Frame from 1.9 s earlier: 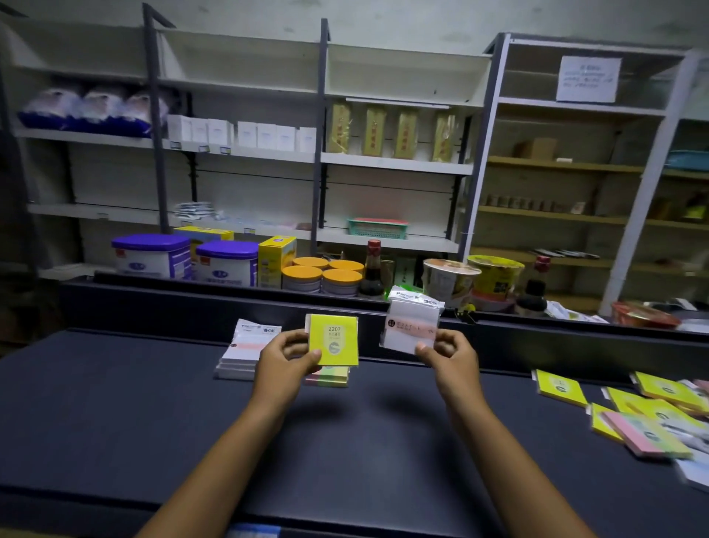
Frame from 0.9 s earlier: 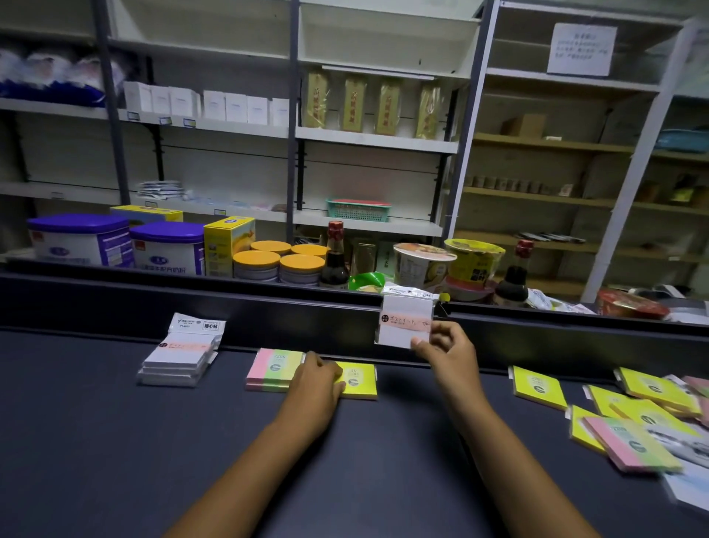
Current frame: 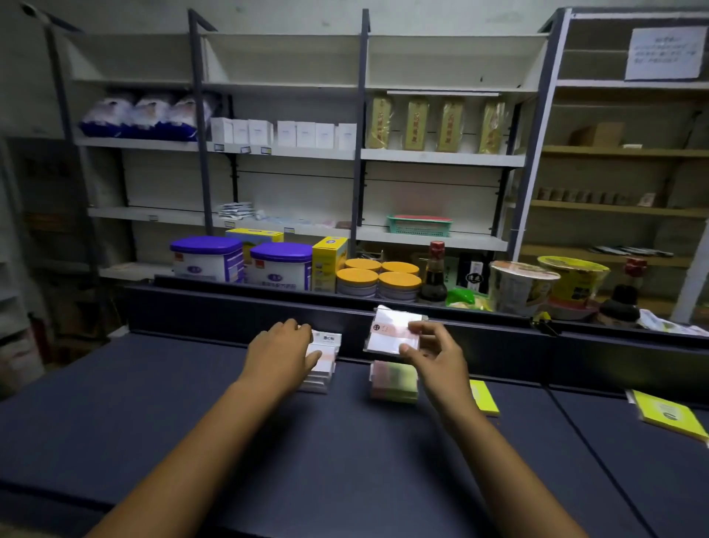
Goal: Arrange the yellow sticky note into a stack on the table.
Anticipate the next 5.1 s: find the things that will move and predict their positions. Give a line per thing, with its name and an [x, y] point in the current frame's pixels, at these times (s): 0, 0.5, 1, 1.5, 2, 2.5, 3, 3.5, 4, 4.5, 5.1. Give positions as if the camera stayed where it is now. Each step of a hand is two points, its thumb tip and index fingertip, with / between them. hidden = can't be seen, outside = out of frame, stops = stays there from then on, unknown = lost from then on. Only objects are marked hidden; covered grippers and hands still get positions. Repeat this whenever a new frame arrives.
white sticky note pack with pink stripe: [395, 332] [317, 344] [312, 349] [304, 345] stops
left hand: [322, 344]/[311, 331] [259, 341]/[253, 333] [264, 337]/[261, 328] [368, 355]/[364, 341] [641, 475]/[611, 441] outside outside outside outside outside outside
right hand: [402, 346]/[406, 329] [317, 351]/[320, 337] [313, 357]/[315, 346] [429, 394]/[441, 371] outside outside outside outside outside outside outside

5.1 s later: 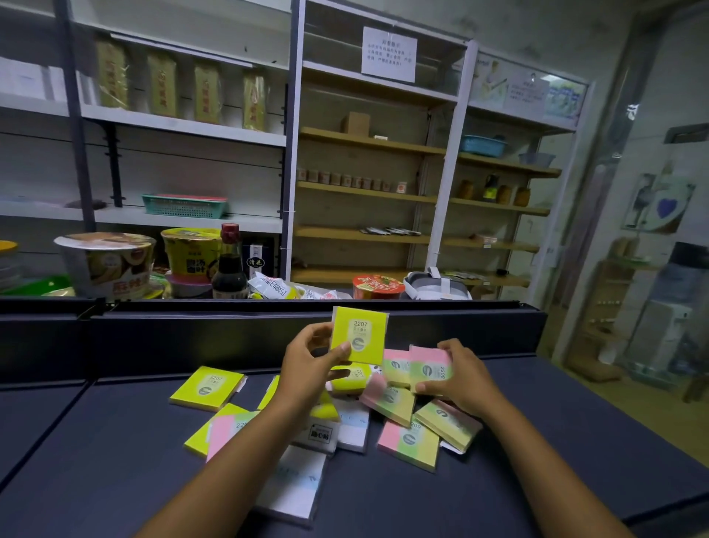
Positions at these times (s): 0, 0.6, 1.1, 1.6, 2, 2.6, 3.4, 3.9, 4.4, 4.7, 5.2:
yellow sticky note pad: [359, 336] [274, 339] [21, 387] outside outside outside outside outside stops
pink and green sticky note pad: [430, 367] [380, 366] [166, 428] outside outside outside outside outside outside outside outside
left hand: [347, 343]/[340, 328] [252, 353]/[243, 334] outside outside outside outside outside outside outside outside outside
right hand: [414, 388]/[437, 346] [387, 371]/[394, 352] [191, 406]/[195, 376] [7, 437]/[24, 376] outside outside outside outside outside outside outside

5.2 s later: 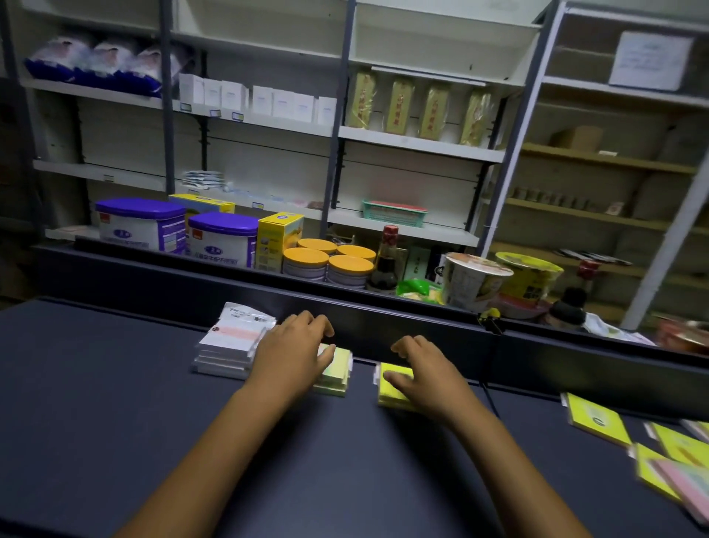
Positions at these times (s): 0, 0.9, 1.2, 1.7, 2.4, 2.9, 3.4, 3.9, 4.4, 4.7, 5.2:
left hand: [334, 338]/[330, 327] outside outside outside outside outside outside outside outside outside outside
right hand: [384, 367]/[391, 344] outside outside outside outside outside outside outside outside outside outside

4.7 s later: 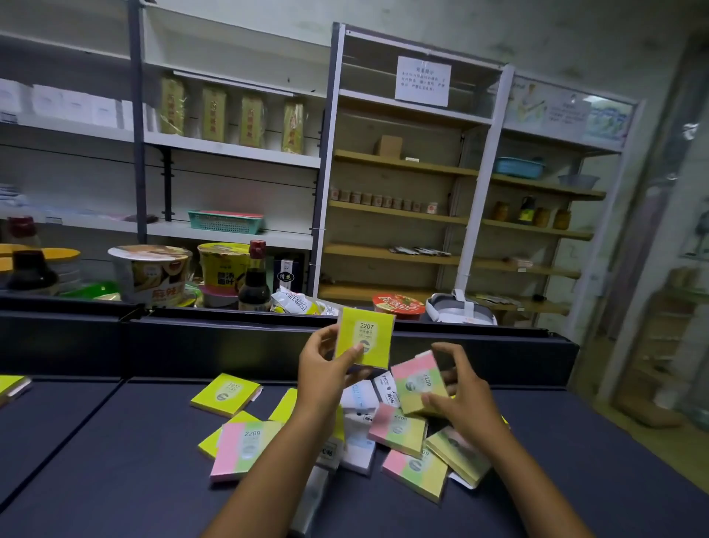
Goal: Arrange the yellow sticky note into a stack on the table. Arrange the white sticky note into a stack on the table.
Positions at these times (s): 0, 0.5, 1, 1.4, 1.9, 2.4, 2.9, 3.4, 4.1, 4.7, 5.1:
yellow sticky note pad: [364, 337] [271, 360] [142, 397] outside outside outside outside stops
pink and green sticky note pad: [420, 383] [369, 384] [292, 414] [151, 446] outside outside [26, 313] [17, 327] outside outside outside
left hand: [361, 345]/[347, 328] [256, 370]/[244, 350] [95, 437]/[82, 396] outside outside outside outside outside outside outside outside
right hand: [422, 399]/[431, 350] [382, 391]/[384, 370] [309, 415]/[315, 385] [149, 482]/[185, 411] outside outside [17, 320]/[18, 289] [7, 334]/[5, 302] outside outside outside

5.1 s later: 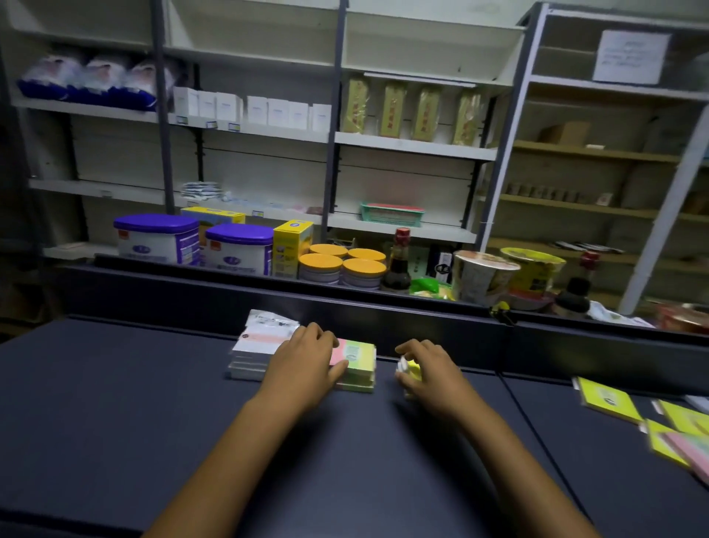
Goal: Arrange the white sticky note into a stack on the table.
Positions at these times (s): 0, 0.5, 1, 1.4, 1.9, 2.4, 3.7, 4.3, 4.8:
left hand: [349, 351]/[340, 334] [574, 406]/[548, 377] outside outside outside outside/[708, 389] outside outside outside
right hand: [396, 368]/[396, 348] [638, 437]/[640, 410] outside outside outside outside outside outside outside

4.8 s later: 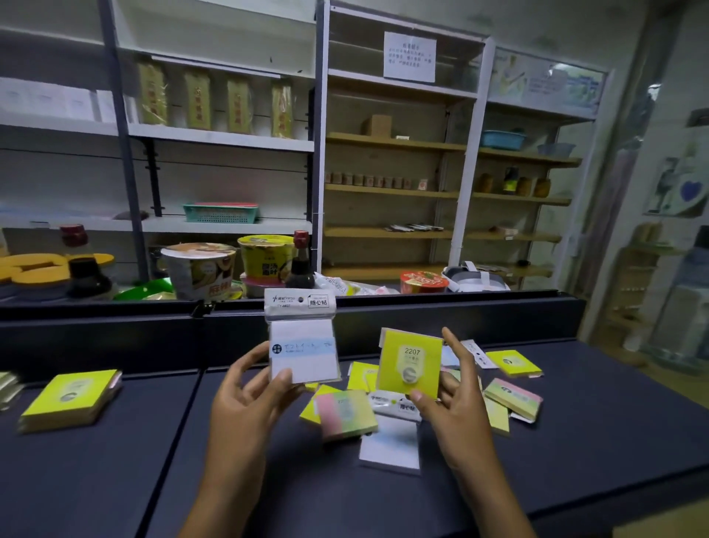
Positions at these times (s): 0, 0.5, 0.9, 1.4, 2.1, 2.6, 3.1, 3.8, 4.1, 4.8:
white sticky note pack with blue stripe: [302, 342] [168, 403] outside outside outside outside outside outside outside outside
yellow sticky note pad: [410, 363] [338, 406] [192, 447] [25, 409] [48, 383] [55, 390] [21, 394] stops
left hand: [286, 371]/[274, 345] [126, 475]/[103, 428] outside outside outside outside outside outside outside outside
right hand: [413, 395]/[437, 333] [340, 445]/[370, 374] [197, 493]/[226, 409] [29, 455]/[42, 382] [44, 398]/[56, 365] [50, 397]/[69, 373] outside outside outside outside

